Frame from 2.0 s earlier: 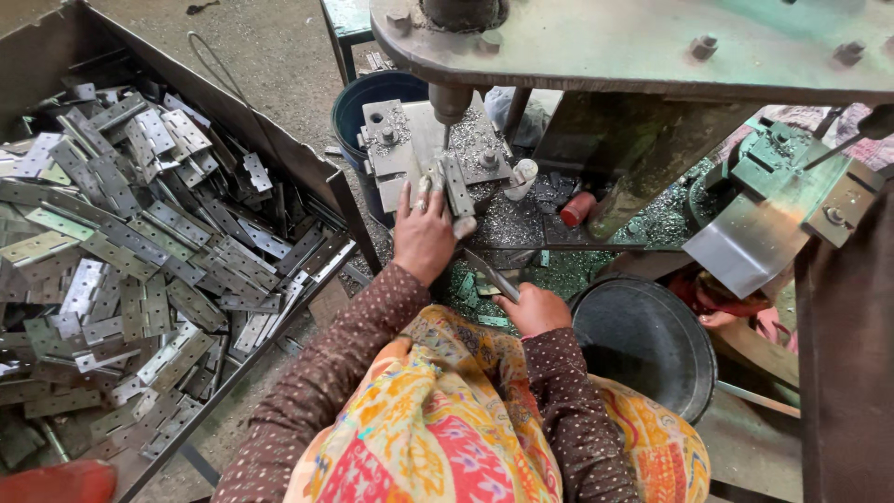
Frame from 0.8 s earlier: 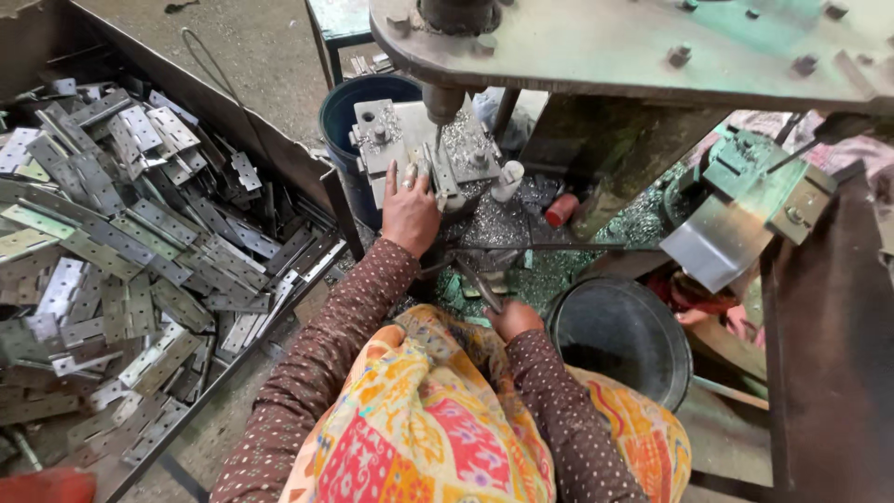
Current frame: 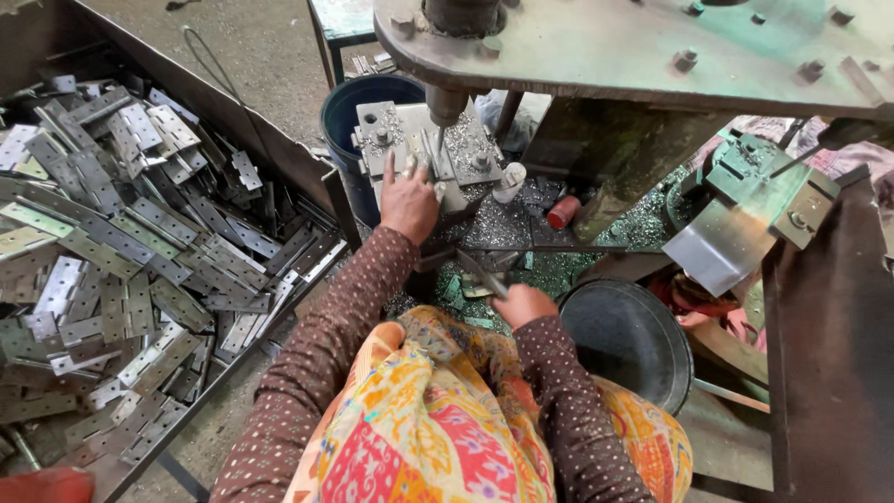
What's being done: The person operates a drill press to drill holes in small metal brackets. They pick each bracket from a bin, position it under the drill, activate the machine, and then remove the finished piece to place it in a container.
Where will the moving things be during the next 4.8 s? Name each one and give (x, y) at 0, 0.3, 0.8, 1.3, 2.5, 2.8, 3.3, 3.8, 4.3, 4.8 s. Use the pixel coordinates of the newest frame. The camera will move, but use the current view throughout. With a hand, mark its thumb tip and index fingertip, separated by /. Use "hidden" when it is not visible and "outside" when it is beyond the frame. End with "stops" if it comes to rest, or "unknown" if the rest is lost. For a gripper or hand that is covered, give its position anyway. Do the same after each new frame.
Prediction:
steel hinge bracket: (434, 155) (429, 143) (423, 135) (419, 125) stops
steel hinge bracket: hidden hidden hidden hidden hidden hidden hidden (228, 290) (241, 272) (399, 182)
left hand: (431, 192)/(423, 196) (434, 176)/(422, 181) (438, 174)/(422, 191) (399, 247)/(393, 226) (249, 268)/(212, 235) (262, 301)/(231, 253) (213, 273)/(189, 243) (210, 294)/(200, 273) (224, 294)/(231, 275) (408, 229)/(405, 217)
right hand: (489, 300)/(507, 304) (487, 308)/(505, 312) (491, 304)/(509, 309) (498, 296)/(523, 300) (499, 293)/(525, 297) (500, 293)/(525, 300) (500, 292)/(525, 299) (499, 295)/(525, 300) (492, 304)/(514, 309) (492, 304)/(514, 312)

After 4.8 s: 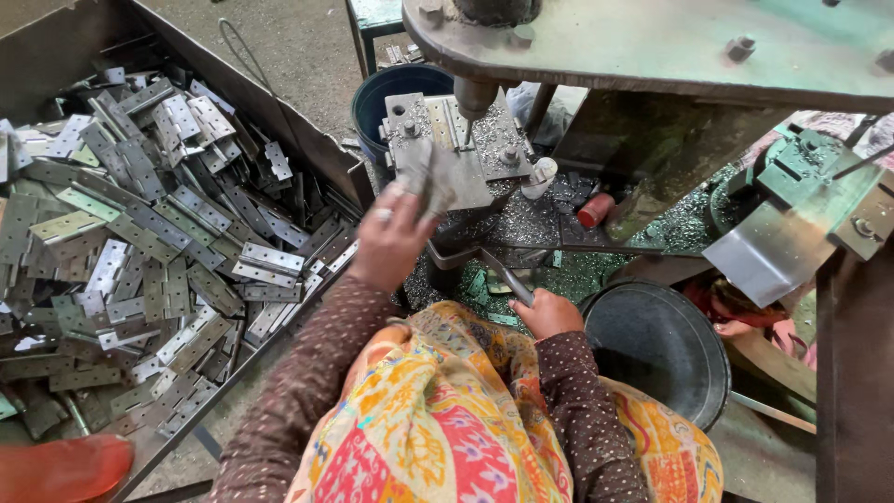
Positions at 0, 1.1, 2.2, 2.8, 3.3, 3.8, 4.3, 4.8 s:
steel hinge bracket: (423, 175) (464, 177) (459, 162) (454, 142) (454, 123) (471, 194) (469, 202) (436, 173)
left hand: (430, 223)/(428, 211) (477, 202)/(456, 191) (459, 190)/(452, 191) (460, 184)/(451, 187) (455, 158)/(452, 170) (477, 232)/(471, 211) (449, 195)/(447, 179) (436, 190)/(438, 163)
right hand: (512, 303)/(534, 312) (512, 297)/(538, 304) (507, 314)/(524, 319) (509, 311)/(529, 315) (509, 308)/(526, 307) (512, 292)/(538, 296) stops

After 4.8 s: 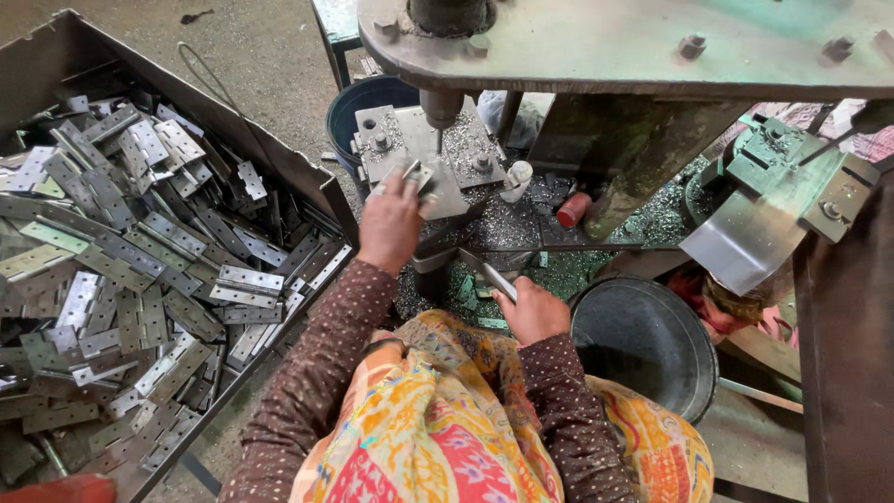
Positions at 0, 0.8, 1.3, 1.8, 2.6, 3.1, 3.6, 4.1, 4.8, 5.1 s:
steel hinge bracket: (411, 182) (435, 170) (436, 175) (439, 166) (431, 163) (428, 148) (425, 134) (418, 130) stops
steel hinge bracket: (247, 285) (247, 285) (247, 285) (247, 285) (247, 285) (247, 285) (247, 285) (247, 285) (257, 263) (314, 163)
left hand: (412, 198)/(412, 172) (442, 199)/(426, 189) (441, 203)/(426, 202) (437, 205)/(430, 199) (431, 190)/(422, 188) (430, 193)/(424, 196) (435, 178)/(430, 182) (358, 269)/(349, 249) (269, 271)/(256, 264) (324, 194)/(313, 176)
right hand: (495, 290)/(520, 293) (495, 300)/(517, 298) (493, 304)/(512, 307) (490, 314)/(509, 313) (491, 310)/(510, 312) (492, 312)/(509, 314) (500, 308)/(518, 309) (500, 296)/(527, 305) (503, 301)/(531, 311) (499, 307)/(524, 309)

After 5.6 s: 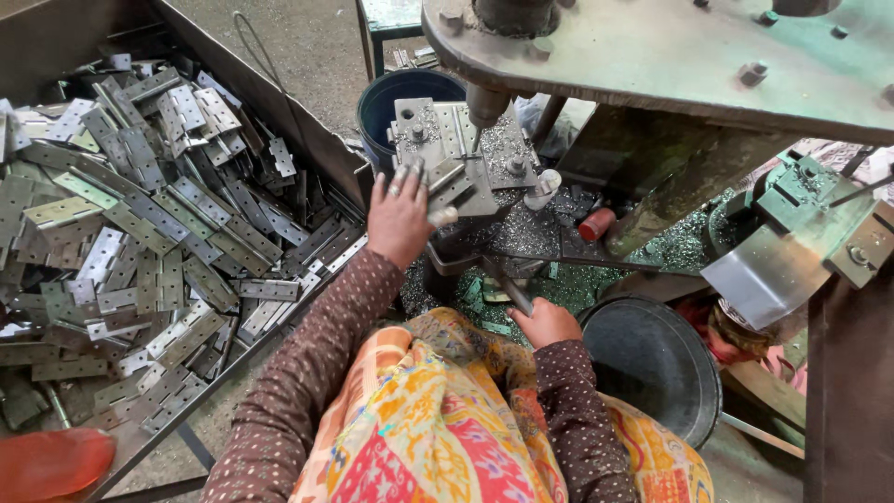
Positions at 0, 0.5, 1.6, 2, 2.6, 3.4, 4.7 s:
steel hinge bracket: (454, 130) (454, 130) (451, 104) hidden hidden hidden hidden
steel hinge bracket: (447, 184) (472, 180) (467, 156) (460, 144) (457, 129) (481, 213) (468, 178)
left hand: (449, 211)/(422, 167) (484, 204)/(457, 189) (465, 199)/(456, 198) (454, 183)/(449, 184) (457, 167)/(450, 173) (471, 239)/(470, 229) (463, 202)/(455, 187)

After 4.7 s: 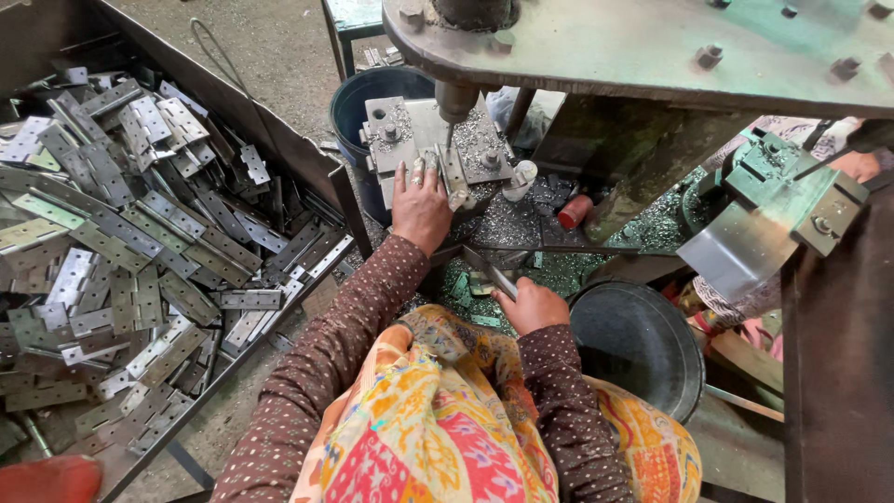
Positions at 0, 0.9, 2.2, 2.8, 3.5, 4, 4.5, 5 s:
steel hinge bracket: (446, 170) (449, 165) (446, 152) (436, 136) (429, 125) stops
left hand: (443, 195)/(435, 181) (446, 183)/(439, 161) (453, 194)/(439, 189) (437, 186)/(433, 178) (444, 174)/(433, 180) (443, 194)/(444, 189) (290, 248)/(245, 236) (245, 250)/(221, 226)

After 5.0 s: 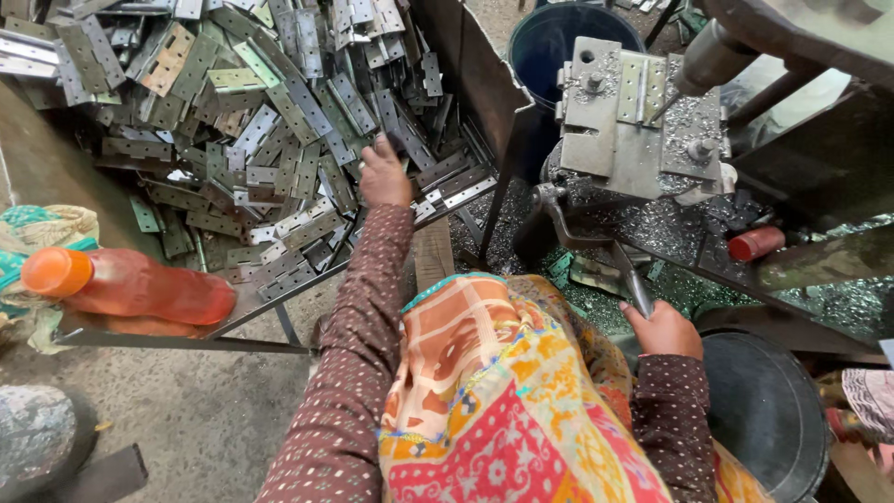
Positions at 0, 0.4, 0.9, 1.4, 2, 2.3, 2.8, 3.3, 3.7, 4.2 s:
drill press feed lever: (631, 278) (622, 286) (617, 283) (618, 283) (609, 288) (612, 281) (621, 274) (619, 276) (607, 287) (629, 280)
steel hinge bracket: (641, 91) (641, 91) (641, 91) (641, 91) (641, 91) (650, 70) (646, 66) hidden hidden hidden
steel hinge bracket: hidden (443, 121) (604, 165) (625, 163) (628, 154) (634, 133) (632, 125) (635, 118) (633, 99) (643, 196)
left hand: (387, 162)/(375, 131) (438, 148)/(430, 115) (578, 183)/(579, 134) (621, 190)/(615, 160) (612, 184)/(609, 166) (620, 163)/(608, 159) (611, 158)/(604, 154) (620, 158)/(605, 155) (608, 149)/(596, 154) (621, 221)/(625, 203)
right hand: (623, 303)/(648, 323) (615, 310)/(639, 324) (610, 312)/(634, 325) (610, 310)/(632, 324) (603, 316)/(615, 318) (610, 309)/(623, 311) (616, 308)/(637, 319) (619, 308)/(629, 316) (598, 312)/(617, 325) (622, 305)/(643, 323)

